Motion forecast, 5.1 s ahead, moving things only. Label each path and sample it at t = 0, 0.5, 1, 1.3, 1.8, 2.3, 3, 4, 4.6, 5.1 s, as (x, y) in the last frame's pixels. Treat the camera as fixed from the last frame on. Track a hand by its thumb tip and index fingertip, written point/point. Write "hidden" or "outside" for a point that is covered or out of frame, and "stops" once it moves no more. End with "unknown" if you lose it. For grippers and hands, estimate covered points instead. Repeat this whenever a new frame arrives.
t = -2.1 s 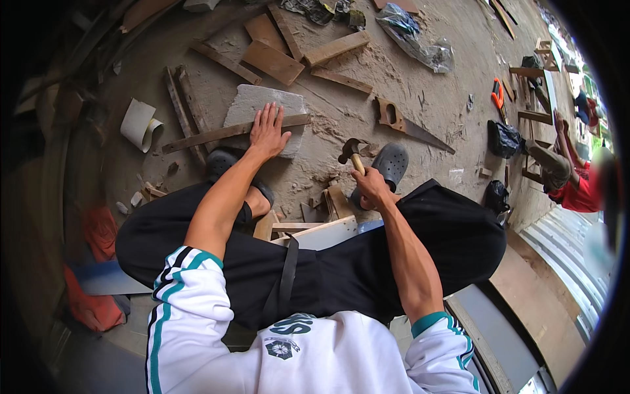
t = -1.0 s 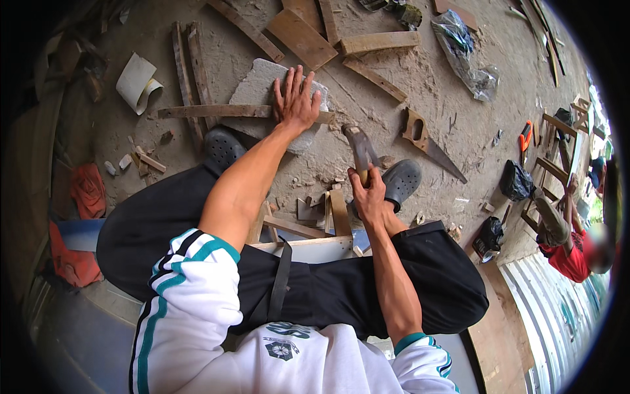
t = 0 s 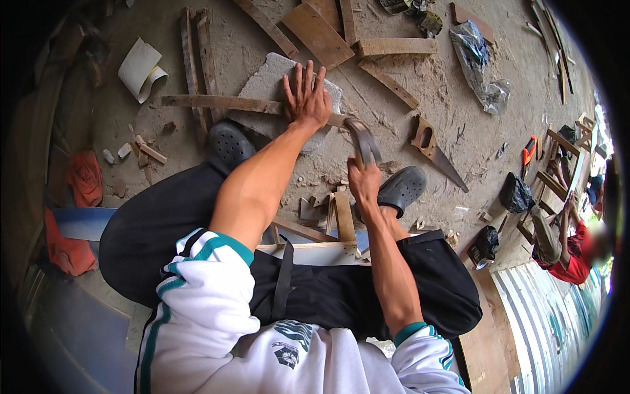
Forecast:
claw hammer with wooden handle: (363, 153) (356, 151) (364, 154) (371, 152) (361, 145) (366, 150) (379, 148) (417, 198) (416, 193) (381, 168)
long narrow wooden slat: (256, 105) (256, 102) (255, 102) (256, 102) (256, 102) (256, 102) (252, 93) (270, 97) (322, 110) (324, 113)
right hand: (350, 159)/(355, 161) (349, 163)/(354, 165) (353, 158)/(355, 164) (357, 150)/(358, 152) (353, 153)/(356, 160) (354, 150)/(353, 149) (369, 162)/(369, 168) (402, 218)/(408, 227) (400, 209)/(405, 221) (365, 174)/(365, 189)

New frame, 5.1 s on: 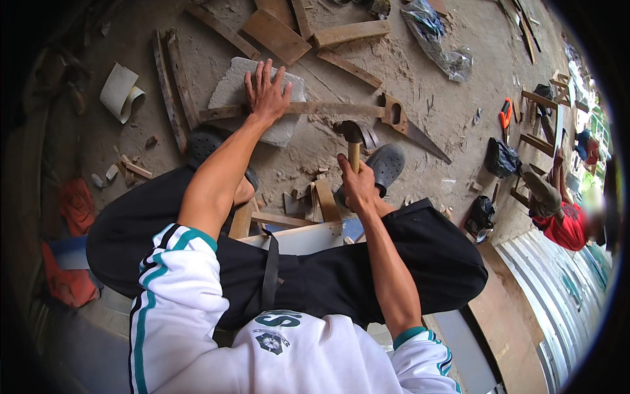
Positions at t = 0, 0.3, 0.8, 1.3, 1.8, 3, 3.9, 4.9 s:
claw hammer with wooden handle: (354, 149) (345, 128) (360, 130) (354, 144) (343, 141) (347, 146) (343, 143) (335, 143)
right hand: (340, 156)/(343, 172) (331, 138)/(335, 153) (341, 137)/(344, 152) (331, 144)/(334, 146) (329, 145)/(332, 155) (331, 146)/(331, 149) (331, 144)/(333, 144) (337, 152)/(355, 147)

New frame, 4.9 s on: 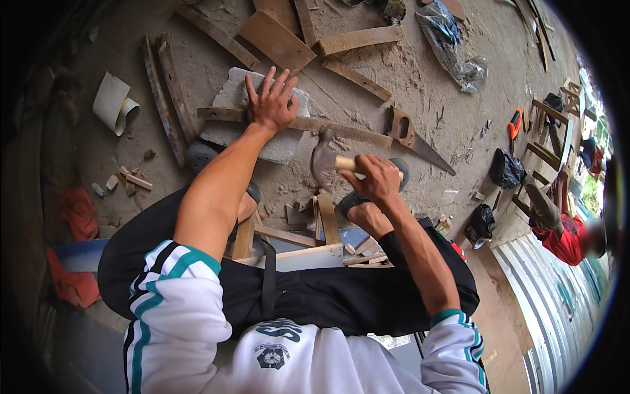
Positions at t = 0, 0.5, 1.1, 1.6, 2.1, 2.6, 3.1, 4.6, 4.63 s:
claw hammer with wooden handle: (340, 163) (326, 181) (345, 162) (334, 171) (337, 169) (341, 158) (345, 149) (354, 160) (353, 162)
long narrow wooden slat: (296, 122) (300, 119) (302, 113) (297, 122) (301, 119) (302, 115) stops
left hand: (293, 96)/(294, 79) (296, 97)/(297, 79) (306, 124)/(295, 108) (303, 110)/(305, 91) (300, 106)/(313, 82) (305, 104)/(315, 84) (310, 105)/(317, 87) stops
right hand: (341, 173)/(360, 167) (333, 180)/(351, 170) (347, 172)/(365, 170) (338, 183)/(356, 175) (337, 179)/(358, 174) (346, 166)/(365, 158) (350, 159)/(367, 146) (356, 167)/(373, 154) (358, 164)/(374, 150)

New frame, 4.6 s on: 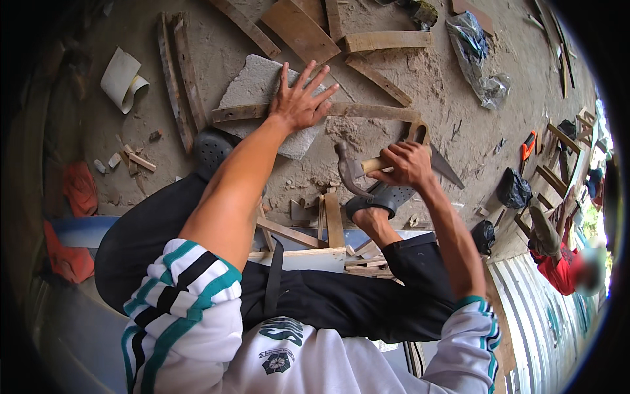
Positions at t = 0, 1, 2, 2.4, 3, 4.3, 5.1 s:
claw hammer with wooden handle: (365, 166) (382, 128) (359, 141) (358, 143) (394, 141) (395, 142) (379, 154)
right hand: (370, 169)/(387, 156) (382, 138)/(403, 134) (356, 154)/(351, 160) (353, 154)/(350, 161) (384, 151)/(365, 160) (381, 148)/(378, 149) (371, 153)/(368, 152)

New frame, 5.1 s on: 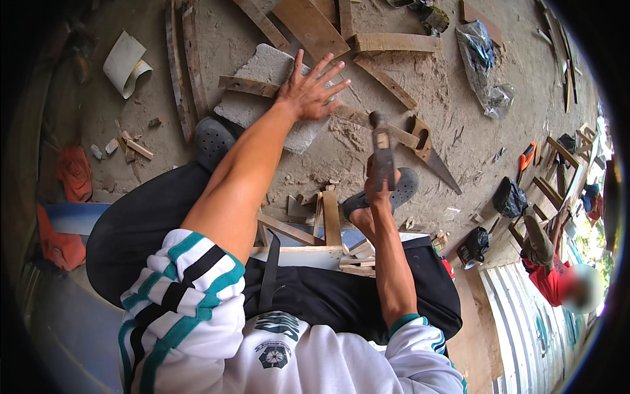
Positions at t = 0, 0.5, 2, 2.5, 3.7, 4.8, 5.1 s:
claw hammer with wooden handle: (381, 156) (383, 143) (403, 122) (416, 115) (367, 158) (351, 166) (349, 161)
right hand: (374, 154)/(370, 153) (380, 153)/(365, 165) (408, 124)/(395, 153) (416, 122)/(398, 151) (378, 160)/(352, 175) (362, 173)/(331, 174) (356, 169)/(325, 167)

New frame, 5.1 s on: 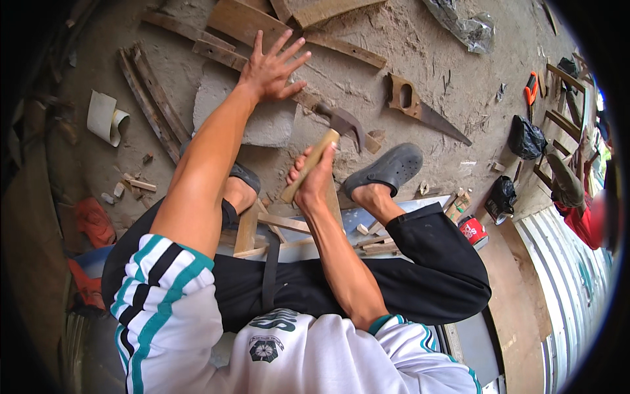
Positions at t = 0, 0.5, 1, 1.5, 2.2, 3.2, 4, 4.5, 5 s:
claw hammer with wooden handle: (329, 141) (345, 138) (334, 123) (360, 122) (337, 119) (357, 124) (369, 140) (384, 155) (365, 166)
long narrow wooden slat: (290, 89) (294, 86) (294, 86) (292, 85) (296, 76) (295, 85) (288, 94) (285, 102) (280, 107)
left hand: (305, 82)/(308, 54) (301, 77)/(304, 49) (301, 73)/(299, 44) (301, 73)/(301, 44) (304, 69)/(301, 40) (306, 74)/(304, 45) (300, 102)/(303, 71) (288, 113)/(289, 97) (275, 112)/(285, 101)
right hand: (338, 147)/(307, 154) (337, 146)/(327, 156) (335, 131)/(331, 147) (352, 133)/(336, 145) (330, 139)/(334, 138) (341, 136)/(340, 134) (366, 152)/(358, 166) (378, 166)/(368, 181) (380, 191)/(380, 185)

